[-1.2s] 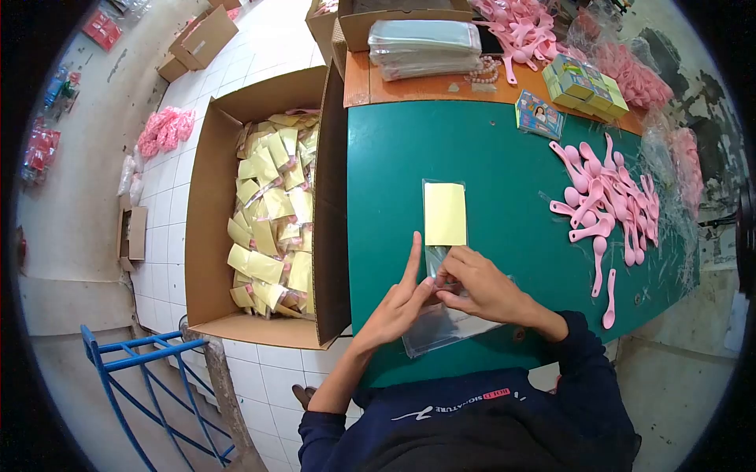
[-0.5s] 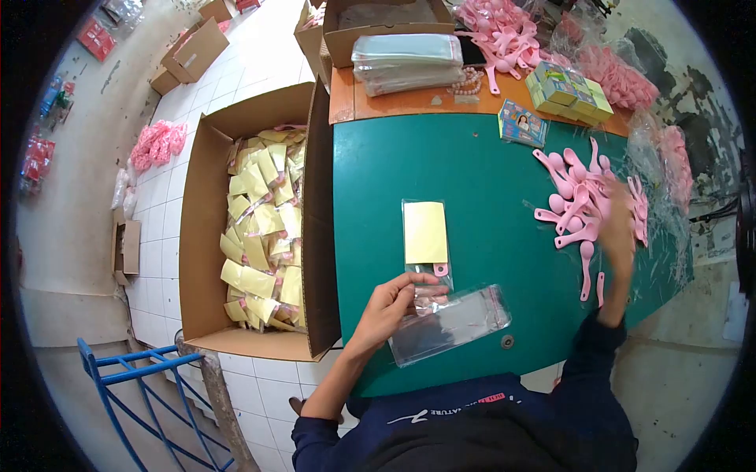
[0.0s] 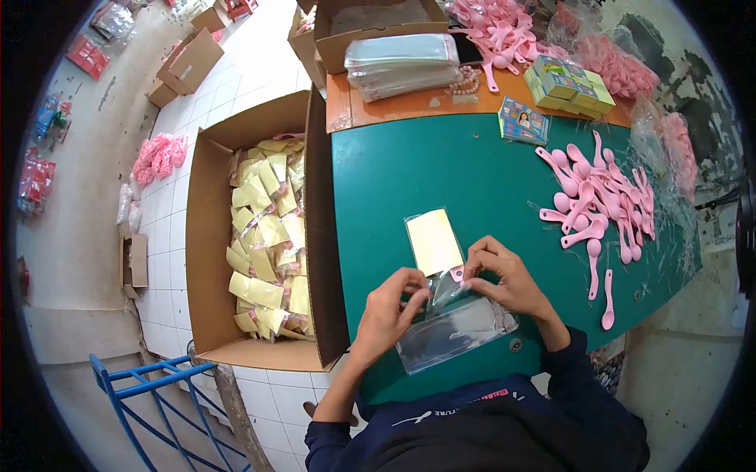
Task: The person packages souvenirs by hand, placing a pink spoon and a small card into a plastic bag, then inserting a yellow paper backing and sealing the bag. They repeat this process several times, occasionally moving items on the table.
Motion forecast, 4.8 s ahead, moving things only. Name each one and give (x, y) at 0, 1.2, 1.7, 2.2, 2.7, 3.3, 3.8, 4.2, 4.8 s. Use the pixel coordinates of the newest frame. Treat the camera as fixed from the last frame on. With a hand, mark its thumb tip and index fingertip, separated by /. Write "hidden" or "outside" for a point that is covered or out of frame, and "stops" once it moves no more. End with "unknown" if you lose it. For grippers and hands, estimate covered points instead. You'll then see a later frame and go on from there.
clear packet with yellow card and pink spoon: (436, 249) (428, 227) (384, 165) stops
clear plastic bag: (457, 332) (457, 332) (465, 328) (453, 305) (455, 311) (453, 315) (405, 301) (431, 276) (461, 267)
pink plastic spoon: (561, 217) (561, 217) (562, 218) (530, 271) (500, 287) (473, 308) (413, 306) (432, 294) (455, 282)
picture card with yellow back: (524, 122) (524, 122) (524, 122) (524, 122) (524, 122) (524, 122) (526, 120) (524, 119) (496, 251)
left hand: (424, 296)/(420, 271) (424, 266)/(413, 232) (464, 312)/(463, 295) (458, 297)/(446, 288) (458, 293)/(461, 269) (451, 287)/(472, 287) (379, 293)/(418, 290) (409, 250)/(434, 254) (453, 251)/(459, 247)
right hand: (466, 284)/(467, 274) (475, 249)/(471, 227) (560, 227)/(559, 211) (558, 252)/(560, 236) (526, 270)/(530, 252) (594, 290)/(577, 283) (545, 123)/(547, 109) (544, 120)/(545, 109) (517, 229)/(517, 217)

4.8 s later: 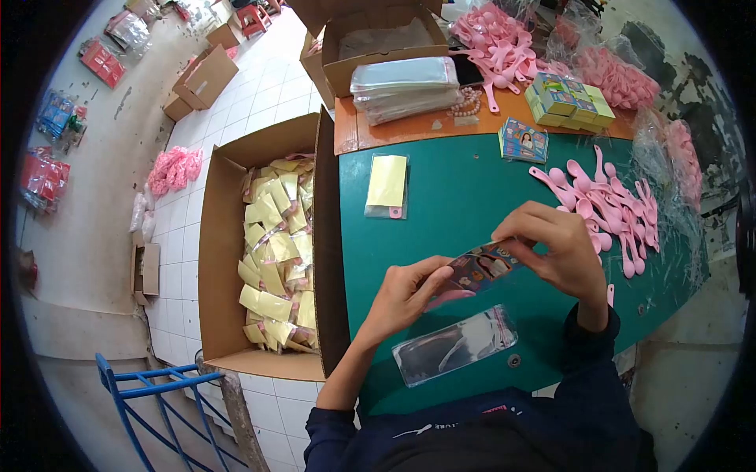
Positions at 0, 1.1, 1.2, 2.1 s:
clear plastic bag: (455, 283) (452, 262) (439, 243) (434, 264)
pink plastic spoon: (446, 296) (449, 272) (448, 274) (444, 284)
picture card with yellow back: (482, 267) (440, 255) (431, 238) (433, 253)
left hand: (447, 268)/(454, 264) (400, 272)/(379, 235) (409, 286)/(398, 256) (426, 307)/(422, 276)
right hand: (506, 246)/(504, 234) (477, 258)/(478, 244) (467, 273)/(466, 244) (454, 342)/(456, 331)

